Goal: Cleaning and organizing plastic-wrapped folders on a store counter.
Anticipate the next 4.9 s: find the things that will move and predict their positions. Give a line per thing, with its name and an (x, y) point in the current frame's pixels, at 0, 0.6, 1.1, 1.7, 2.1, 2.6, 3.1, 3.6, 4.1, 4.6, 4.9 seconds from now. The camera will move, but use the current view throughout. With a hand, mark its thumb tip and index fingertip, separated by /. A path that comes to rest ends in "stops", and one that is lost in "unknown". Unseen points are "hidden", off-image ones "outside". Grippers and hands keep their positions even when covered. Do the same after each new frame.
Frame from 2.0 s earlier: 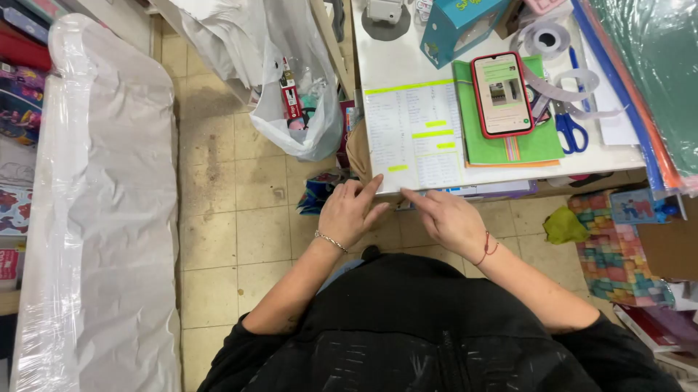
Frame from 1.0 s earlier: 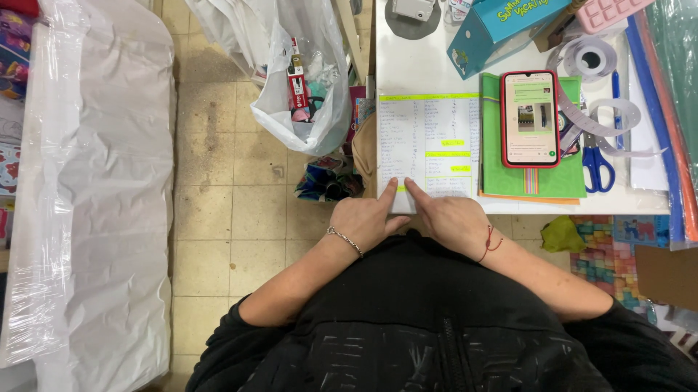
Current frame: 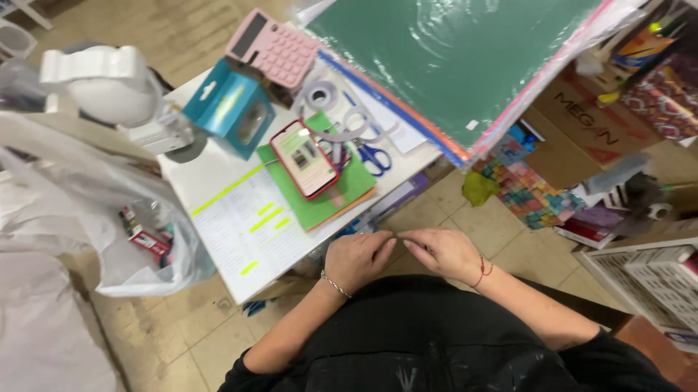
green plastic-wrapped sheet pack: (458, 44) (458, 44) (458, 44) (458, 44) (449, 28) (461, 45) (464, 52) (469, 44) (491, 17) stops
yellow-green cleaning cloth: hidden outside outside outside (644, 2) outside outside outside outside (563, 21) (450, 75)
left hand: (393, 242)/(387, 237) (467, 152)/(452, 129) (457, 136)/(453, 124) (500, 98)/(482, 81) (530, 70)/(527, 62) (524, 97)/(529, 94) (532, 106)/(534, 105) (565, 93)/(555, 78) (576, 87)/(571, 77) (452, 128)/(432, 114) (435, 135)/(414, 120)
right hand: (407, 247)/(401, 237) (509, 187)/(502, 180) (482, 128)/(475, 104) outside (610, 6)/(596, 14) outside outside outside outside (544, 60)/(521, 49) (436, 119)/(412, 113)

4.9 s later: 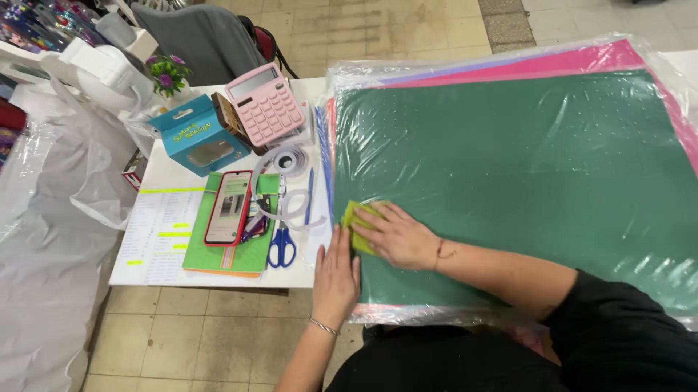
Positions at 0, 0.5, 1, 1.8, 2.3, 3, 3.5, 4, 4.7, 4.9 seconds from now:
green plastic-wrapped sheet pack: (513, 191) (513, 191) (513, 191) (513, 191) (506, 185) (503, 182) (454, 109) (476, 171) (468, 188) (477, 194)
yellow-green cleaning cloth: (362, 225) (379, 94) (632, 110) (591, 206) (472, 286) (524, 272) outside (642, 151) (604, 182) (517, 186)
left hand: (356, 260)/(349, 233) (356, 266)/(344, 236) (349, 260)/(338, 234) (351, 302)/(340, 251) (348, 274)/(342, 259) (330, 236)/(305, 195) (323, 208)/(321, 201) (317, 233)/(318, 217) (335, 227)/(335, 220) (338, 225)/(336, 220)
right hand: (372, 246)/(354, 225) (372, 120)/(378, 96) (602, 119)/(633, 105) (571, 222)/(589, 199) (454, 309)/(454, 270) (529, 263)/(522, 249) (689, 83)/outside unknown

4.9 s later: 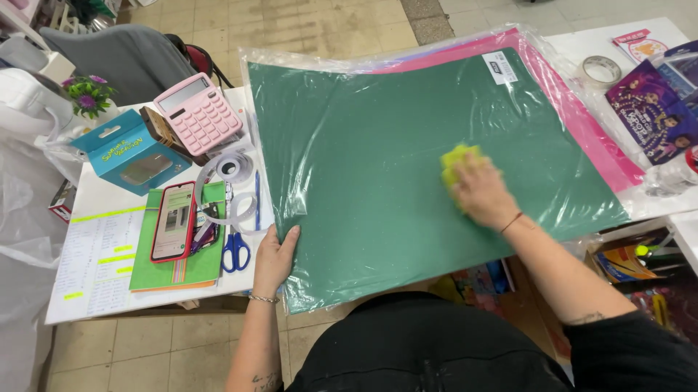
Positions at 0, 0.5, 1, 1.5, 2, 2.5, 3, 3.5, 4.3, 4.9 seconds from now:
green plastic-wrapped sheet pack: (414, 174) (401, 134) (401, 134) (401, 134) (420, 182) (438, 209) (378, 289) outside outside outside
yellow-green cleaning cloth: (459, 169) (307, 185) (416, 76) (425, 123) (364, 248) (576, 181) (617, 172) hidden hidden hidden
left hand: (296, 227)/(293, 223) (303, 229)/(285, 220) (292, 232)/(279, 216) (291, 227)/(277, 212) (295, 229)/(285, 220) (276, 271)/(274, 256) outside outside outside outside
right hand: (457, 188)/(459, 164) (309, 206)/(298, 180) (408, 88)/(416, 67) (412, 146)/(424, 122) (371, 274)/(359, 246) (568, 192)/(569, 176) (506, 298)/(498, 317) outside outside outside

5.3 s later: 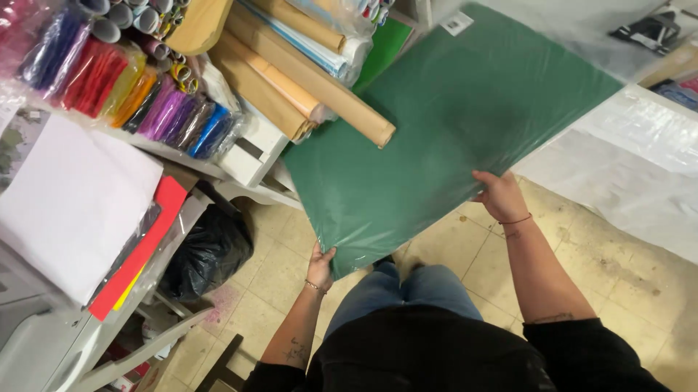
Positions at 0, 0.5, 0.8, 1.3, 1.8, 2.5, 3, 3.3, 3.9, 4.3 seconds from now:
green plastic-wrapped sheet pack: (436, 136) (429, 99) (411, 79) (376, 42) (287, 184) (287, 184) (287, 184) (287, 184) hidden hidden
left hand: (338, 250)/(335, 233) (330, 224)/(324, 211) (308, 203)/(301, 191) (266, 162)/(271, 154) (265, 171)/(272, 168) (318, 262)/(311, 255) outside outside outside outside
right hand: (476, 171)/(470, 157) (463, 146)/(468, 127) (430, 106)/(433, 87) (374, 96)/(372, 82) (379, 152)/(374, 152) (380, 249)/(376, 249) (305, 335)/(301, 336) outside outside outside

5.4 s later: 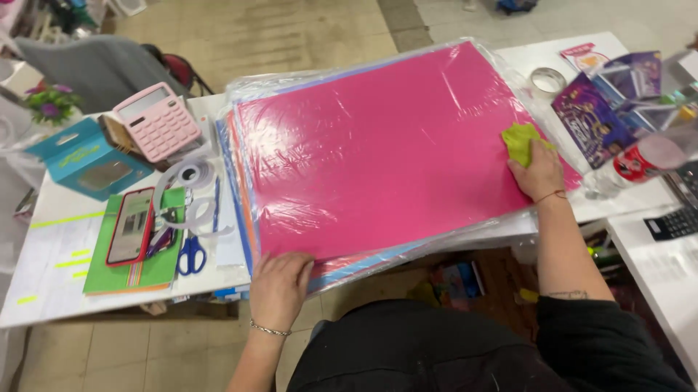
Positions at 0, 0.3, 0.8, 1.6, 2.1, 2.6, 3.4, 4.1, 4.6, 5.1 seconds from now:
yellow-green cleaning cloth: (521, 143) (486, 195) (490, 207) (489, 212) (482, 241) (487, 263) (518, 296) (559, 328) (605, 308) (593, 311)
pink plastic-wrapped sheet pack: (387, 155) (403, 142) (429, 134) (408, 145) (413, 152) (404, 140) (396, 146) (405, 145) (438, 146) (429, 150)
left hand: (311, 264)/(308, 259) (310, 232)/(308, 226) (306, 170)/(282, 144) (292, 211)/(246, 182) (271, 229)/(256, 202) (238, 163)/(243, 143) (296, 138)/(292, 123) (520, 260)/(507, 242) (522, 221)/(513, 216) (544, 258)/(531, 236)
right hand: (512, 160)/(529, 140) (504, 186)/(494, 177) (479, 212)/(485, 209) (488, 212)/(480, 205) (478, 226)/(482, 228) (482, 256)/(483, 233) (520, 274)/(533, 261) (535, 306)/(532, 300) (570, 261)/(562, 259) (545, 269)/(536, 268)

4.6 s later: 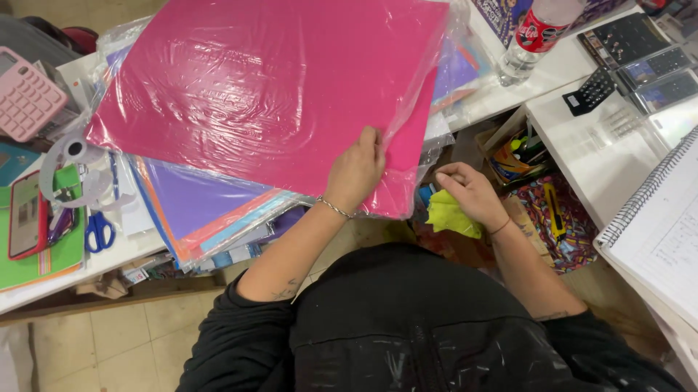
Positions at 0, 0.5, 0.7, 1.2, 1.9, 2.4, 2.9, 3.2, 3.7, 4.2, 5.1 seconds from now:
yellow-green cleaning cloth: (452, 213) (439, 219) (441, 224) (435, 207) (430, 212) (400, 268) (361, 265) (337, 260) (330, 234) (312, 233) (310, 233)
pink plastic-wrapped sheet pack: (284, 87) (280, 94) (282, 93) (288, 94) (286, 111) (283, 125) (260, 135) (257, 136) (250, 137) (242, 136) (241, 133)
left hand: (383, 147)/(376, 144) (414, 179)/(399, 160) (404, 172)/(394, 160) (397, 169)/(393, 166) (332, 230)/(327, 245) (255, 212)/(250, 205) (238, 237)/(216, 220) (260, 238)/(254, 236) (237, 239)/(231, 234) (256, 244)/(252, 233) (249, 233)/(245, 226)
right hand: (441, 175)/(439, 174) (422, 188)/(417, 189) (423, 195)/(418, 194) (416, 177)/(414, 178) (411, 181)/(406, 189) (374, 243)/(367, 242) (337, 252)/(330, 246) (321, 244)/(312, 237) (306, 224)/(302, 209) (294, 219)/(294, 212) (296, 219)/(297, 212)

